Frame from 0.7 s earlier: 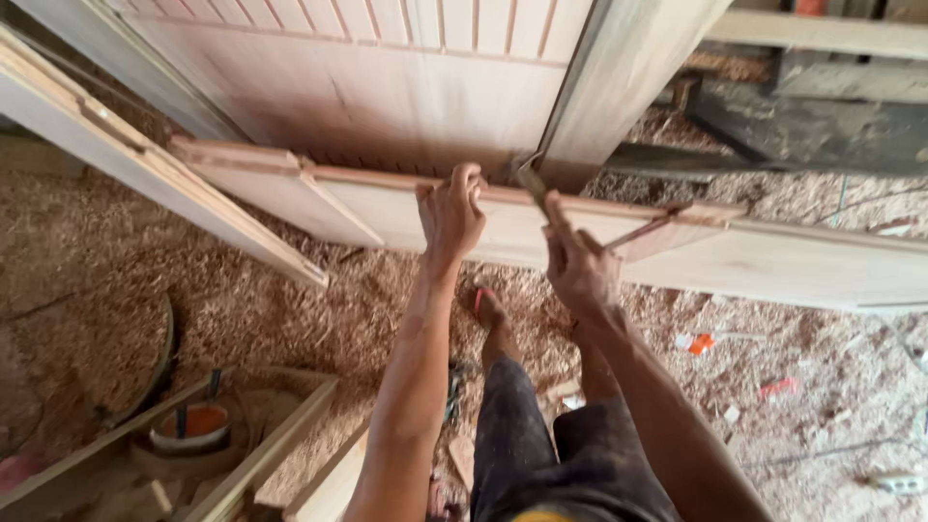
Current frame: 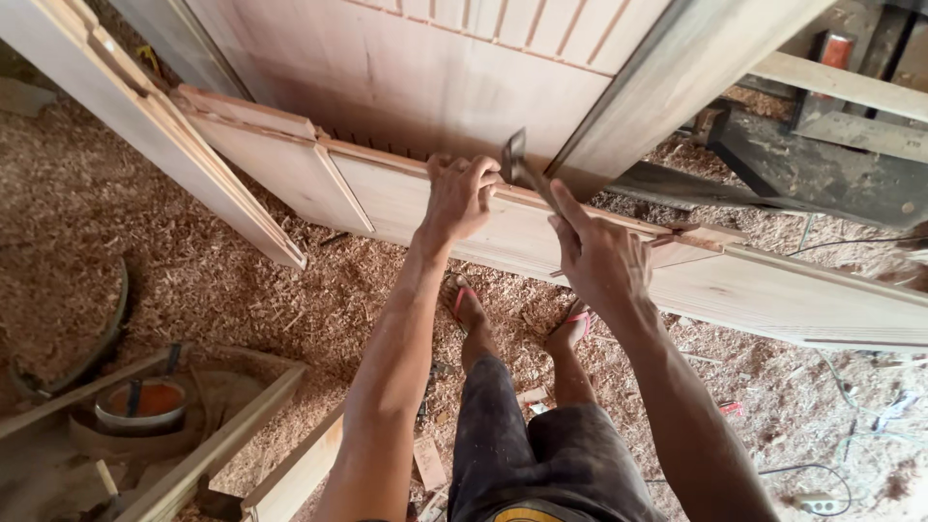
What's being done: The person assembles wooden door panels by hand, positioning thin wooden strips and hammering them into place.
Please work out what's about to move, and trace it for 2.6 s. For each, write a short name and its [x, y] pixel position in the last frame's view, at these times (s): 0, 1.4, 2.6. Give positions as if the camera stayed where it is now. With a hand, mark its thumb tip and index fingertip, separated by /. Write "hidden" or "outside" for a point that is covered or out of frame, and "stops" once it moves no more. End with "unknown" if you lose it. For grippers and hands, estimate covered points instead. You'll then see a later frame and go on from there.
claw hammer with wooden handle: [541, 186] [549, 202] [639, 300]
left hand: [490, 188]/[496, 167] [482, 192]/[497, 135] [493, 185]/[524, 160]
right hand: [554, 223]/[557, 188] [551, 235]/[557, 199] [626, 331]/[637, 355]

